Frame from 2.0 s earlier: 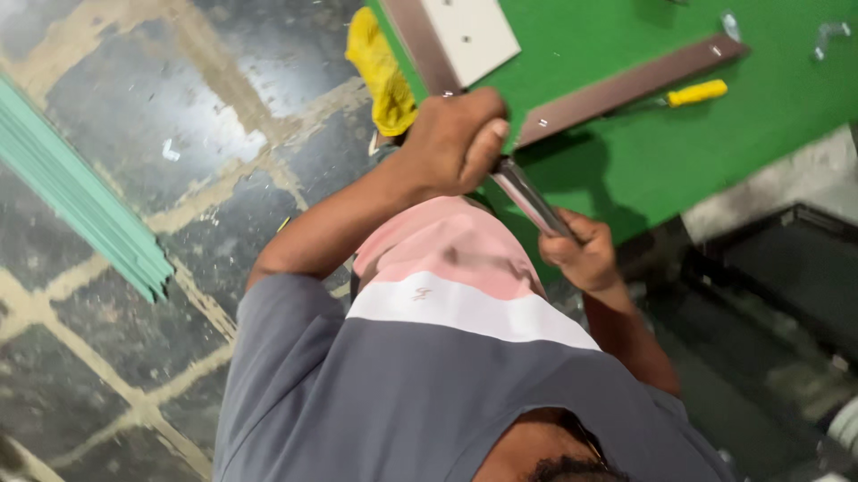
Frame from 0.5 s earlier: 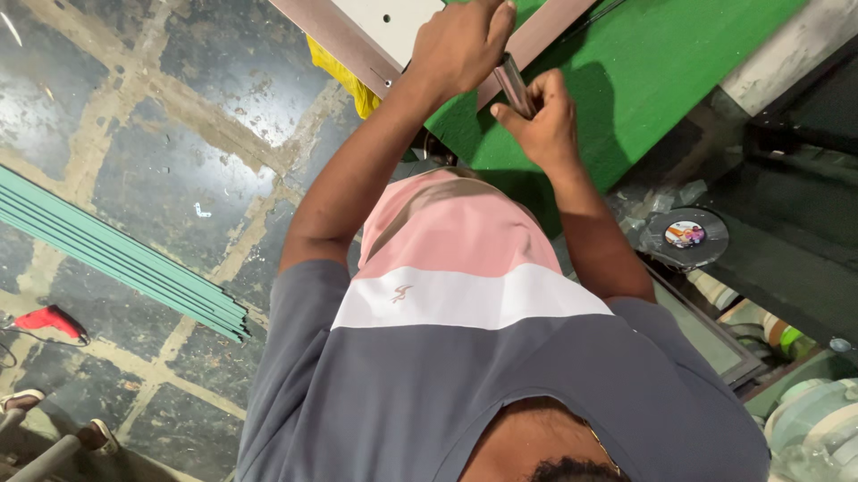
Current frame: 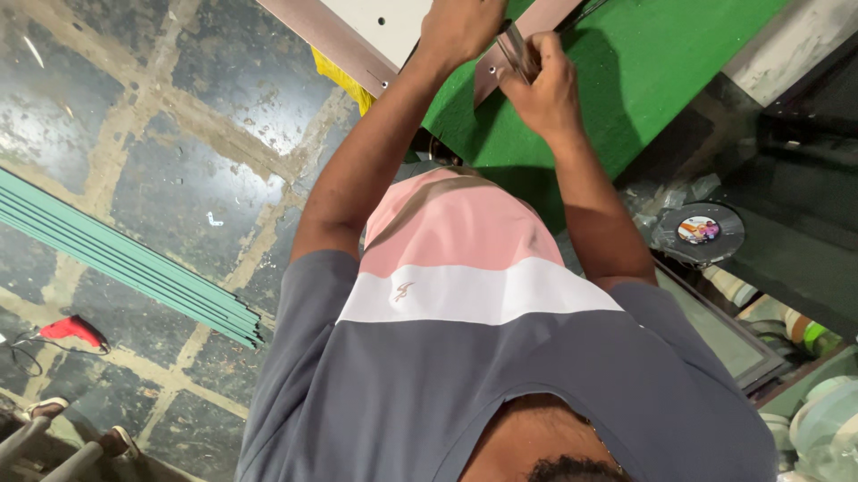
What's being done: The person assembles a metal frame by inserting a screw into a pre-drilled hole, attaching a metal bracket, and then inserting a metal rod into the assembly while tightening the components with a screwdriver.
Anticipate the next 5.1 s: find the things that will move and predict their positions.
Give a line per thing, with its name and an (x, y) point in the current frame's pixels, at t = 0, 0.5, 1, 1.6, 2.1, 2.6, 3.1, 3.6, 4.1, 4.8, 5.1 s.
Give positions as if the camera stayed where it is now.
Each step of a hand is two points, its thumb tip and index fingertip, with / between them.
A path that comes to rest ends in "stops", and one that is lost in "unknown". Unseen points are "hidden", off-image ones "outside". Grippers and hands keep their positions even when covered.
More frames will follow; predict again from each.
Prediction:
steel-handled rod tool: (520, 59) (510, 65) (518, 60) (516, 49) (511, 40) (522, 42) (502, 112) (499, 150) (504, 157) (494, 137) (486, 107)
small metal corner bracket: hidden (476, 21) hidden hidden hidden hidden (460, 23) (461, 41) (463, 40) (467, 38) hidden
left hand: outside/(486, 9) outside/(471, 21) outside/(473, 32) outside/(466, 15) outside/(468, 2) outside/(453, 3) outside/(473, 26) (441, 6)/(478, 36) (496, 38)/(491, 63) (513, 32)/(468, 29) (522, 18)/(481, 26)
right hand: (505, 68)/(526, 61) (499, 76)/(504, 75) (505, 74)/(519, 65) (511, 61)/(535, 37) (498, 49)/(522, 22) (510, 49)/(530, 35) (491, 102)/(489, 81) (491, 116)/(477, 111) (500, 112)/(481, 117) (509, 146)/(477, 124) (476, 136)/(477, 106)

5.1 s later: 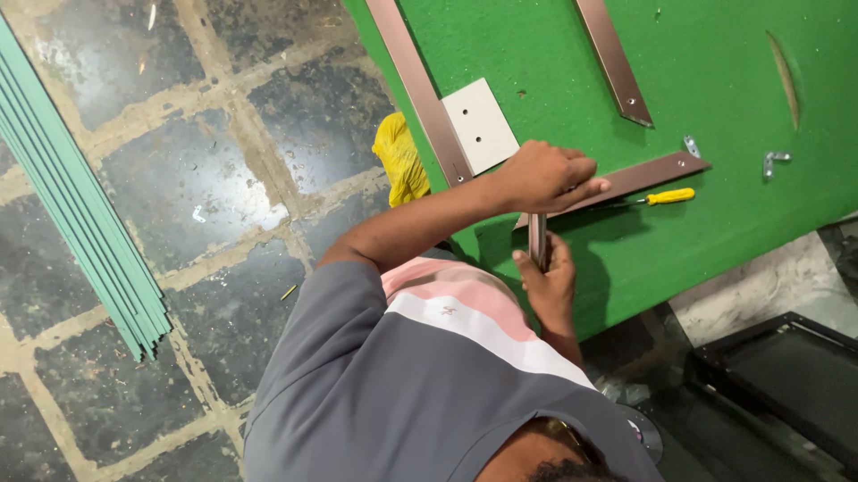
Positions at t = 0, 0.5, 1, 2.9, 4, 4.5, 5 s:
steel-handled rod tool: (538, 237) (525, 254) (521, 271) (584, 200) (569, 166) (585, 229) (605, 291)
short rose-brown metal profile: (622, 182) (622, 182) (622, 182) (622, 182) (622, 182) (622, 182) (601, 236)
left hand: (605, 187)/(571, 182) (608, 199)/(574, 188) (613, 205)/(583, 195) (563, 145)/(560, 172) (566, 135)/(556, 158) unknown
right hand: (523, 253)/(530, 235) (533, 240)/(534, 231) (546, 232)/(532, 223) (560, 220)/(576, 216) (544, 189)/(550, 192) (556, 242)/(565, 241) (538, 251)/(572, 260)

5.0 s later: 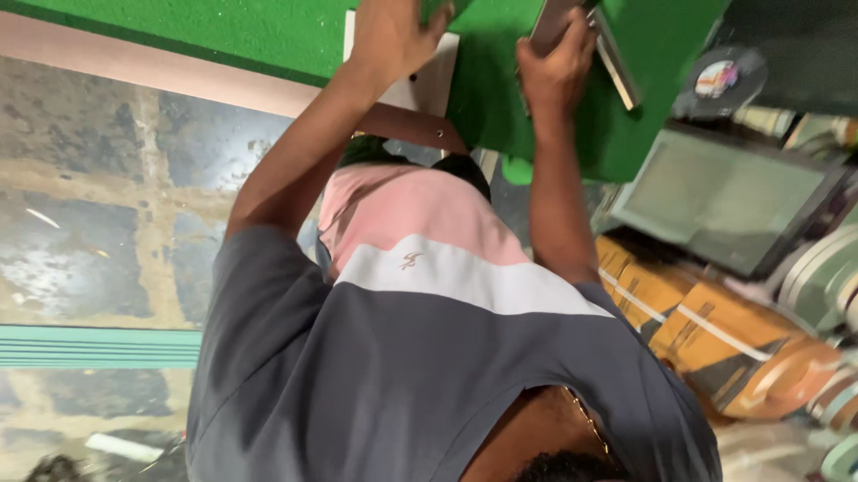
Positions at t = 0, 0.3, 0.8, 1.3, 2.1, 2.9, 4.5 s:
short rose-brown metal profile: (554, 20) (545, 99) (548, 128) (566, 116) outside (689, 8) (500, 67)
small metal corner bracket: hidden hidden hidden hidden (498, 109) (505, 123) (476, 176)
long rose-brown metal profile: (174, 74) (174, 74) (174, 74) (174, 74) (174, 74) (174, 74) (187, 93)
left hand: (444, 14)/outside (435, 136)/(435, 102) unknown
right hand: (524, 41)/(570, 15) (562, 76)/(587, 60) (526, 156)/(556, 141) (533, 159)/(557, 146) (567, 86)/(587, 77) (548, 73)/(576, 60) (485, 126)/(540, 86)

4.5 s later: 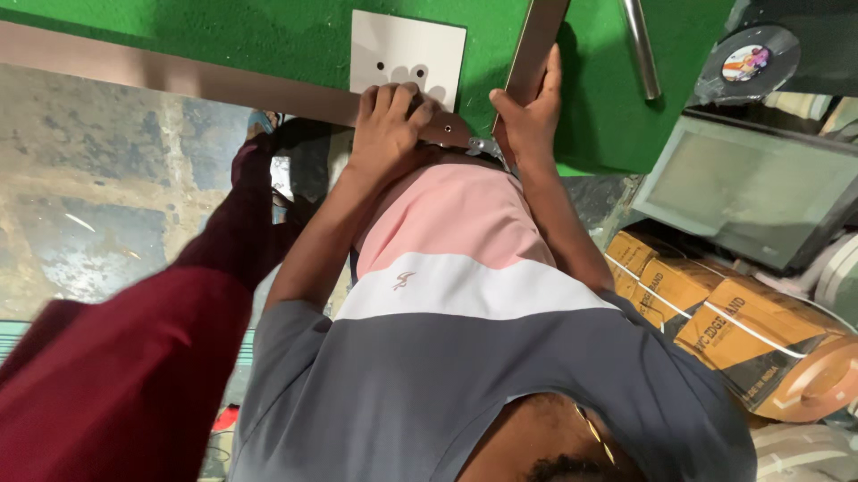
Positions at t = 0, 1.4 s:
short rose-brown metal profile: (539, 37) outside
small metal corner bracket: (488, 147) (531, 110)
long rose-brown metal profile: (188, 78) (180, 13)
white plate with two holes: (406, 58) outside
left hand: (433, 147)/(434, 105) outside
right hand: (497, 94)/(554, 47) (544, 51)/outside

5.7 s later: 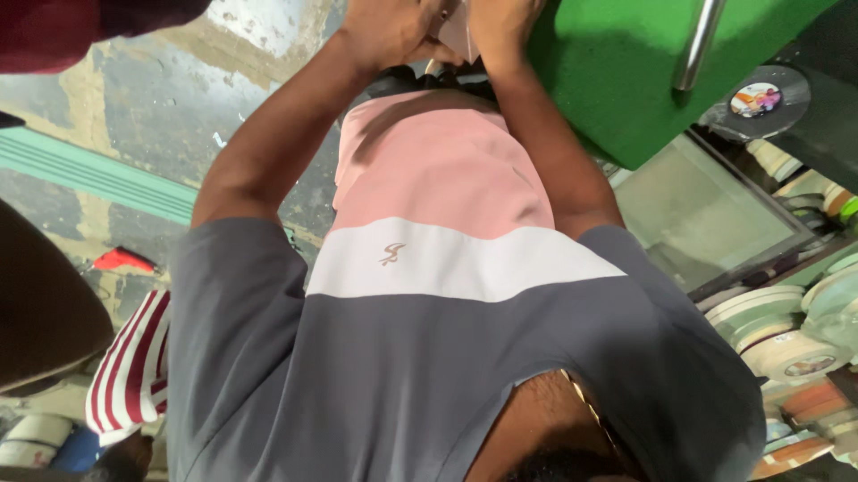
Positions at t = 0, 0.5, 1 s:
long rose-brown metal profile: (432, 51) outside outside
left hand: (457, 71)/(442, 7) outside outside

